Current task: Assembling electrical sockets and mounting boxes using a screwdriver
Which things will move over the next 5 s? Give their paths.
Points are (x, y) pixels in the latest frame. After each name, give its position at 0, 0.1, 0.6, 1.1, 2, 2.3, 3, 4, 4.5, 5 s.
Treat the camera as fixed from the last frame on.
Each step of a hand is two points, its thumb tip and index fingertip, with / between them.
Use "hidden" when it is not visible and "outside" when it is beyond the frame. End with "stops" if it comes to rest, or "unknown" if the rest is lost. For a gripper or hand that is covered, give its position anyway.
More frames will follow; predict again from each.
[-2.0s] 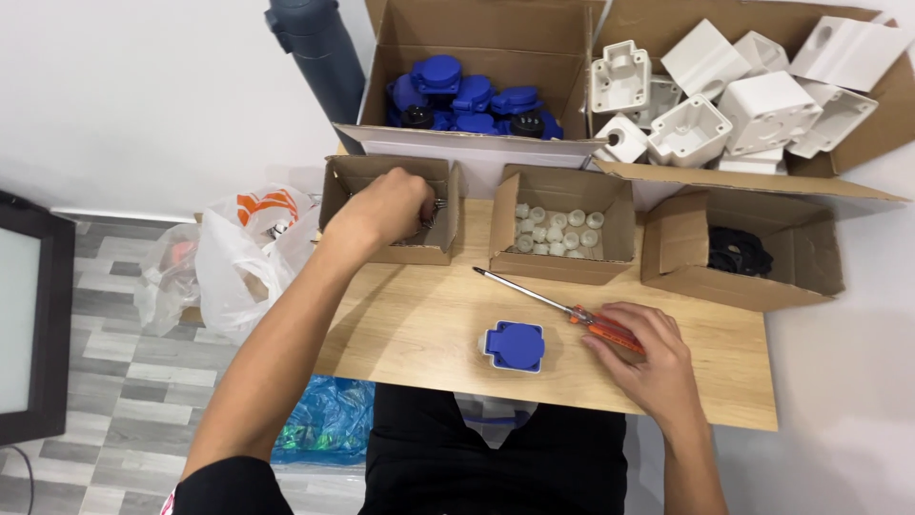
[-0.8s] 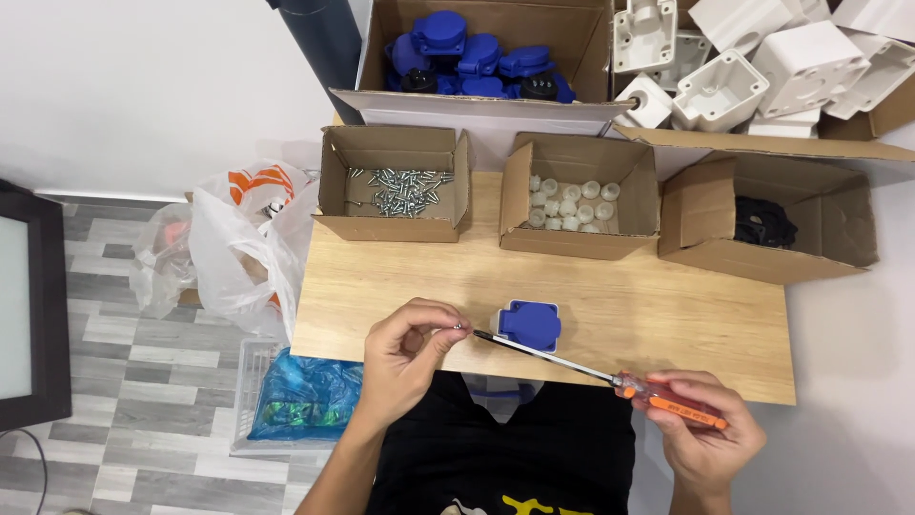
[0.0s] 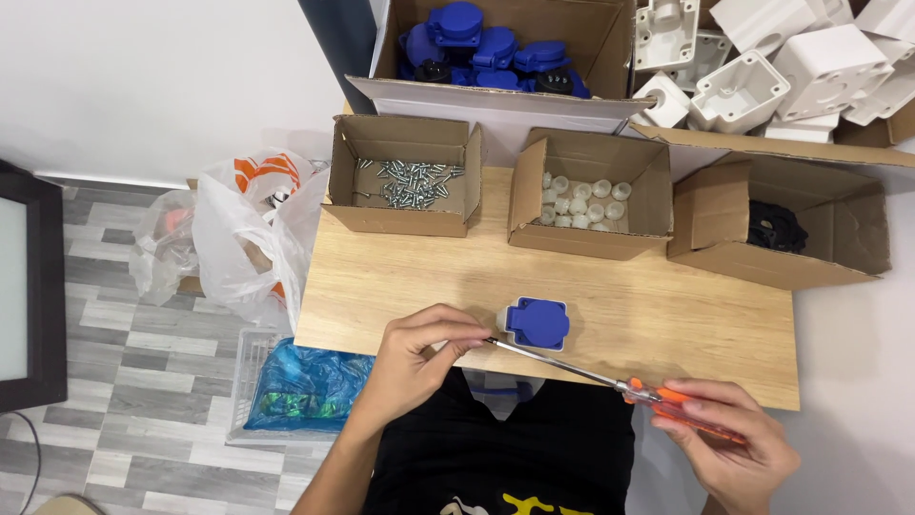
orange-handled screwdriver: (620, 385) (621, 391) (691, 422) (704, 403) (643, 344) (643, 342) (634, 334) (630, 334) (629, 335) (624, 341)
small silver screw: (485, 339) (482, 343) (518, 387) (554, 357) (563, 332) stops
left hand: (478, 338)/(489, 332) (477, 342)/(487, 339) (493, 353)/(518, 307) (562, 347)/(564, 295) (571, 342)/(579, 287) stops
right hand: (654, 425)/(688, 406) (660, 429)/(683, 410) (796, 467)/(823, 431) (794, 483)/(827, 395) (669, 369)/(786, 329) (640, 379)/(731, 338) (681, 366)/(735, 314) (650, 359)/(731, 321) (607, 358)/(711, 330) (614, 370)/(718, 330)

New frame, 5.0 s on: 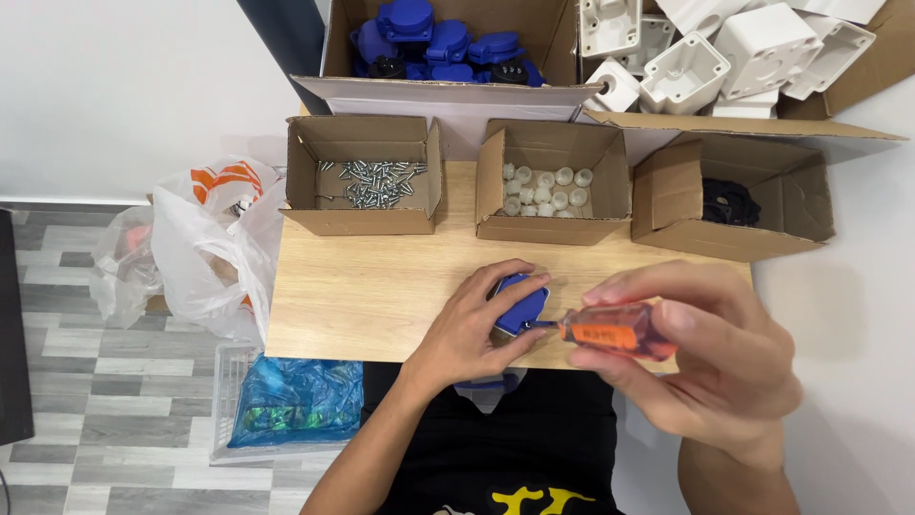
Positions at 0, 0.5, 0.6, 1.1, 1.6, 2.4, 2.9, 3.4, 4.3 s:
right hand: (579, 356)/(668, 309) (615, 345)/(675, 316) (586, 343)/(665, 308) (595, 340)/(650, 316) (625, 348)/(647, 315) (568, 341)/(640, 313) (583, 340)/(639, 293) (617, 348)/(634, 301) (584, 341)/(629, 291)

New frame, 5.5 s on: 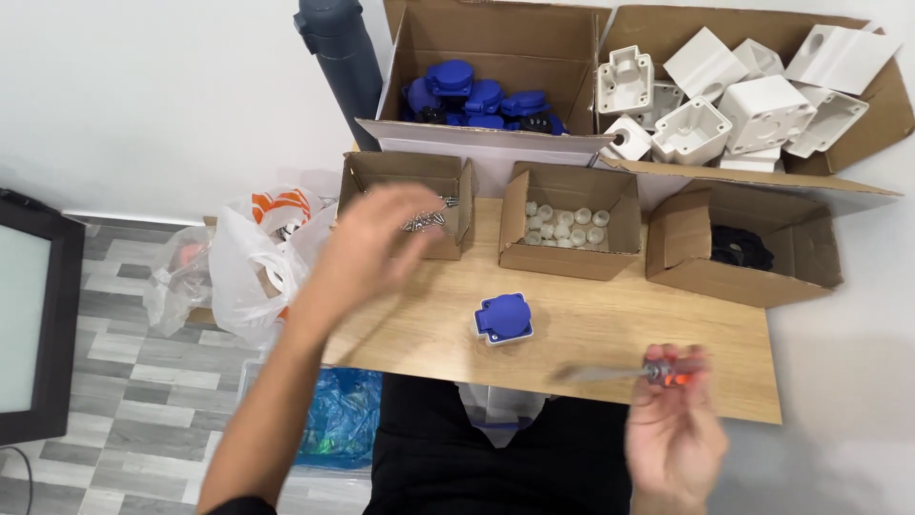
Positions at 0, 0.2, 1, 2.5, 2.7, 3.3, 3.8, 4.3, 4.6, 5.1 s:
orange-handled screwdriver: (646, 372) (623, 353) (595, 401) (534, 407) (538, 405) (556, 412) (746, 380) (673, 330) (622, 305) (590, 292)
small silver screw: hidden hidden hidden (454, 322) (453, 324) (457, 327) (541, 267) (541, 316) (530, 307) (531, 303)
left hand: (439, 234)/(443, 215) (406, 194)/(412, 189) (418, 171)/(435, 175) (447, 320)/(454, 325) (445, 320)/(453, 326) (448, 324)/(458, 323) (532, 336)/(518, 287) (538, 339)/(531, 292) stops
right hand: (697, 376)/(698, 351) (652, 378)/(637, 367) (595, 453)/(596, 403) (545, 441)/(540, 413) (550, 433)/(545, 411) (574, 438)/(574, 414) (851, 447)/(871, 399) (735, 343)/(744, 303) (663, 323)/(736, 270) (610, 314)/(665, 255)

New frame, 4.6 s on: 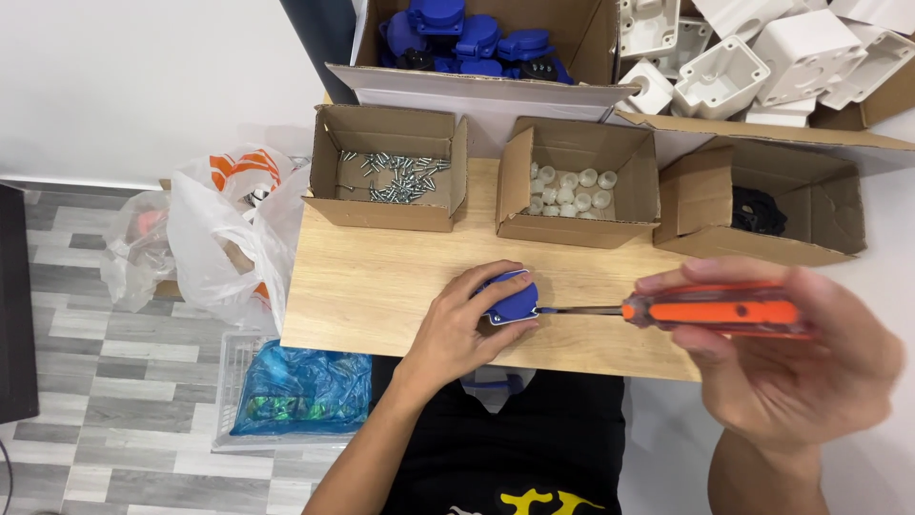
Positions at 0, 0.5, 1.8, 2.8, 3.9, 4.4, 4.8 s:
orange-handled screwdriver: (646, 310) (613, 299) (593, 296) (593, 302) (588, 301) (598, 296) (589, 298)
right hand: (691, 328)/(801, 281) (632, 320)/(715, 263) (580, 304)/(637, 251) (611, 318)/(637, 259) (606, 315)/(641, 256) (626, 314)/(641, 230) (573, 323)/(638, 242)

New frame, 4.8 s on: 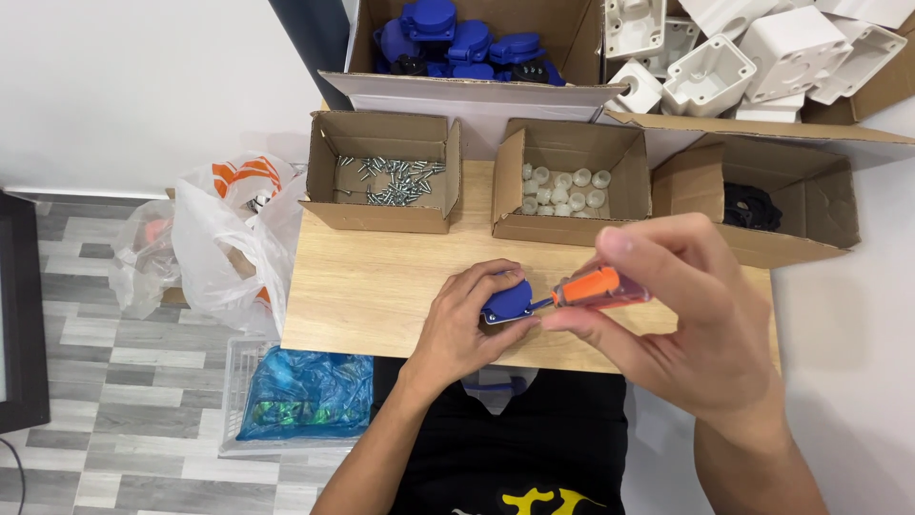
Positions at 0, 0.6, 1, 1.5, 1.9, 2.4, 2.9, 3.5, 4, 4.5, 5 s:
orange-handled screwdriver: (575, 293) (571, 291) (575, 291) (575, 298) (583, 298) (583, 299) (575, 306) (592, 302) (597, 294) (601, 306) (579, 295)
right hand: (561, 319)/(619, 237) (561, 312)/(608, 240) (581, 313)/(620, 247) (594, 315)/(594, 261) (599, 322)/(625, 249) (559, 326)/(623, 252) (553, 337)/(607, 286) (556, 332)/(627, 257) (577, 322)/(611, 264) (629, 303)/(614, 294) (595, 318)/(598, 292)

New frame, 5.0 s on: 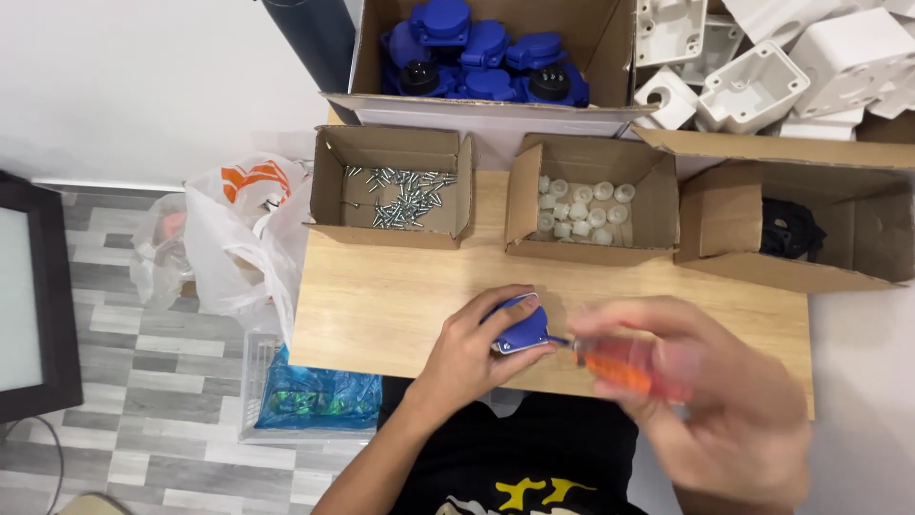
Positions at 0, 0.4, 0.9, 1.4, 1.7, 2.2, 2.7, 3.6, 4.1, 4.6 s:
orange-handled screwdriver: (600, 355) (599, 373) (614, 370) (743, 324) (784, 231) (733, 313) (603, 428) (553, 432) (547, 415) (550, 410)
left hand: (553, 354)/(535, 302) (551, 343)/(538, 304) (559, 343)/(531, 302) (554, 371)/(543, 319) (456, 233)/(458, 228) (407, 216)/(428, 198) (401, 208)/(419, 209) (456, 352)/(454, 333) (456, 342)/(462, 330) (454, 340)/(461, 332)
right hand: (616, 375)/(623, 362) (589, 388)/(625, 387) (582, 381)/(665, 378) (730, 325)/outside (861, 222)/(836, 161) (850, 300)/outside (621, 469)/(590, 417) (571, 465)/(565, 430) (563, 444)/(560, 412) (563, 437)/(569, 414)

